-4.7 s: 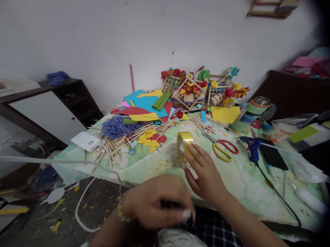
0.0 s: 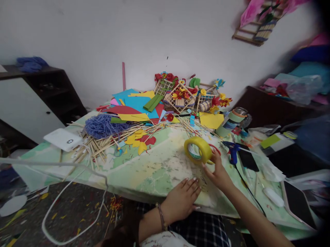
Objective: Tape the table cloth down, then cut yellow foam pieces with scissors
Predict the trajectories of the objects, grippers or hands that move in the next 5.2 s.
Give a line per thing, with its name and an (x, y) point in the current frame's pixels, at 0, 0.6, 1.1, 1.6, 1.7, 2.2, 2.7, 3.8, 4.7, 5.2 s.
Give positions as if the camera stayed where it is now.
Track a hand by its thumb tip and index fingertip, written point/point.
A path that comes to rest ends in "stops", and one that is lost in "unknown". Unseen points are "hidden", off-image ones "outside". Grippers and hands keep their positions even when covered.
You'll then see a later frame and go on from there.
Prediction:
roll of yellowish clear tape: (197, 150) (189, 144) (180, 136) (172, 128) (171, 127) (184, 139) (200, 155) (219, 172) (181, 147) (209, 164)
right hand: (203, 164)/(212, 148) (197, 160)/(194, 144) (190, 151)/(185, 138) (169, 122)/(165, 117) (167, 120)/(163, 116) (185, 121)/(184, 123) (195, 142)/(191, 139) (232, 191)/(237, 175) (184, 149)/(178, 139) (220, 163)/(214, 153)

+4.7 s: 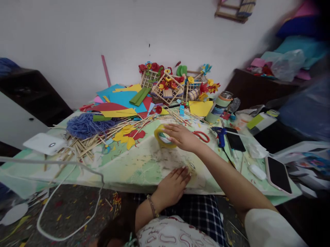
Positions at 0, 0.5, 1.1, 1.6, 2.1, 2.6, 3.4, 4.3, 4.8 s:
roll of yellowish clear tape: (166, 137) (192, 150) (237, 164) (217, 178) (211, 198) (208, 161) (202, 154) (178, 144) (173, 143)
left hand: (187, 191)/(191, 176) (187, 190)/(191, 176) (187, 193)/(191, 177) (205, 164)/(204, 153) (179, 136)/(174, 139) (174, 131)/(171, 132) (176, 140)/(177, 138) (166, 144)/(168, 140) (163, 136)/(164, 135)
right hand: (169, 138)/(162, 129) (202, 147)/(196, 138) (249, 161)/(249, 158) (227, 166)/(215, 166) (212, 180)/(206, 168) (201, 156)/(199, 150) (206, 154)/(201, 143) (176, 141)/(168, 138) (161, 132)/(156, 130)

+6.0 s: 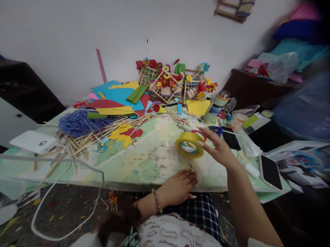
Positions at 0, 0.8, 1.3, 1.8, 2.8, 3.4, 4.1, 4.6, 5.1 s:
roll of yellowish clear tape: (190, 145) (161, 130) (119, 107) (100, 130) (111, 160) (147, 142) (122, 155) (109, 154) (106, 121)
left hand: (195, 198)/(198, 181) (196, 200)/(197, 183) (172, 166)/(181, 156) (115, 160)/(123, 155) (102, 157)/(106, 153) (105, 158)/(108, 155) (100, 159)/(102, 155) (123, 178)/(122, 174) (162, 185)/(163, 169)
right hand: (201, 144)/(199, 130) (157, 122)/(157, 115) (127, 87)/(136, 69) (118, 119)/(118, 108) (115, 164)/(99, 151) (156, 146)/(149, 128) (131, 160)/(115, 145) (100, 150)/(97, 138) (109, 113)/(119, 99)

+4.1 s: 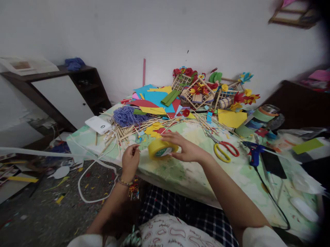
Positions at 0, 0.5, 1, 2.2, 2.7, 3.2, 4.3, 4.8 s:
roll of yellowish clear tape: (163, 149) (148, 146) (155, 118) (164, 170) (153, 146) (164, 151) (148, 154) (140, 150)
left hand: (138, 148)/(139, 146) (156, 169)/(155, 165) (188, 187)/(189, 173) unknown
right hand: (169, 155)/(159, 138) (144, 140)/(142, 130) (160, 112)/(168, 101) (174, 183)/(167, 161) (151, 147)/(156, 135) (169, 158)/(169, 146) (148, 150)/(151, 136) (144, 157)/(138, 140)

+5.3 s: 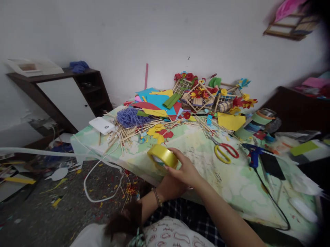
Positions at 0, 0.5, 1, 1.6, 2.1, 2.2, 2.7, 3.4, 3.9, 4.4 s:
roll of yellowish clear tape: (163, 158) (222, 136) (201, 147) (199, 150) stops
right hand: (166, 170)/(167, 150) (232, 144)/(236, 133) (203, 157)/(197, 148) (288, 175)/(281, 175) unknown

